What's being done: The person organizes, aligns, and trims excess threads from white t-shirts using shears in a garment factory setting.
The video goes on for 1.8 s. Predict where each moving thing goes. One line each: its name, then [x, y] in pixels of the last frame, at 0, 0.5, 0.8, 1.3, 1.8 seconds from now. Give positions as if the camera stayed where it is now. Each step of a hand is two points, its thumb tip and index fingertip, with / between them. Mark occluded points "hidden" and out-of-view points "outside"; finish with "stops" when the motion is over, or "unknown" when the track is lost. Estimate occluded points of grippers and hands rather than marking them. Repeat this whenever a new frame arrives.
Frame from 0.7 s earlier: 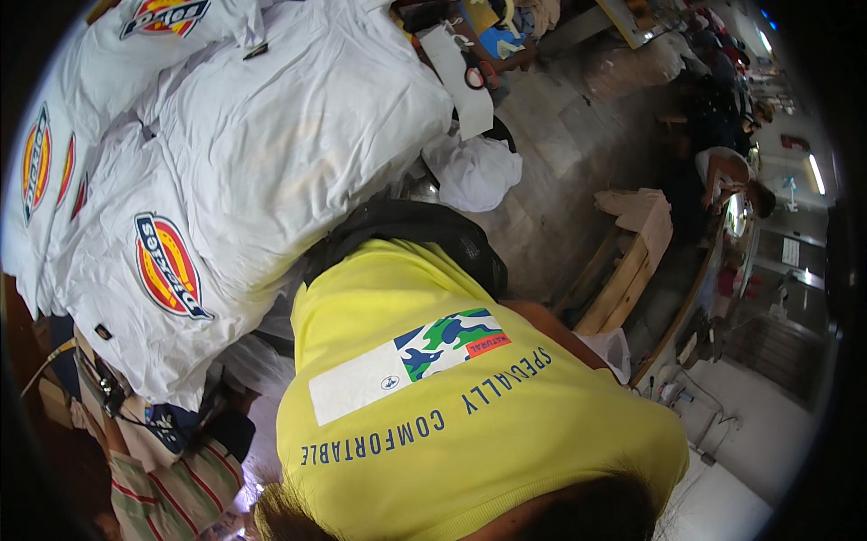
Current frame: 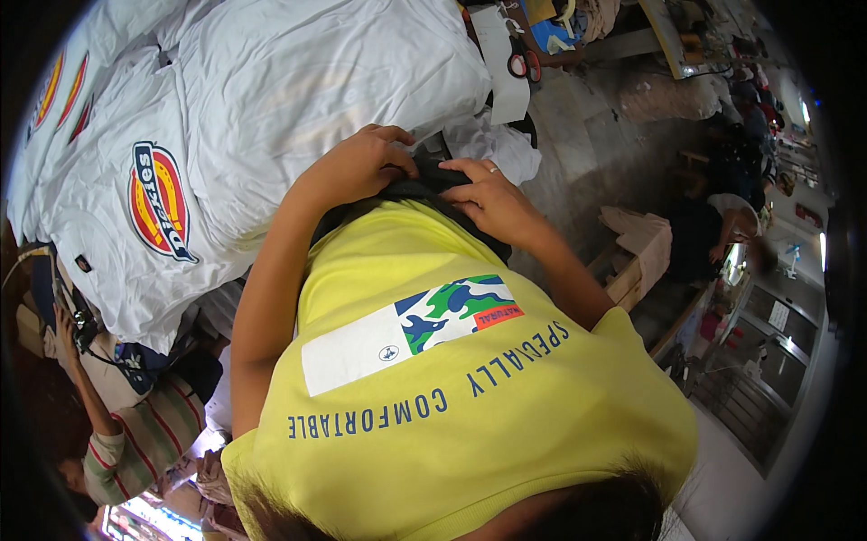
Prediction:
small black device with stickers: hidden hidden [454, 201] [478, 221] [507, 250]
left hand: [390, 173]/[412, 159] [410, 196]/[433, 143] [414, 198]/[430, 154] [442, 186]/[431, 176] [443, 169]/[439, 171]
right hand: [456, 206]/[444, 197] [451, 197]/[445, 169] [455, 219]/[454, 175] [476, 243]/[492, 212] [498, 267]/[504, 230]

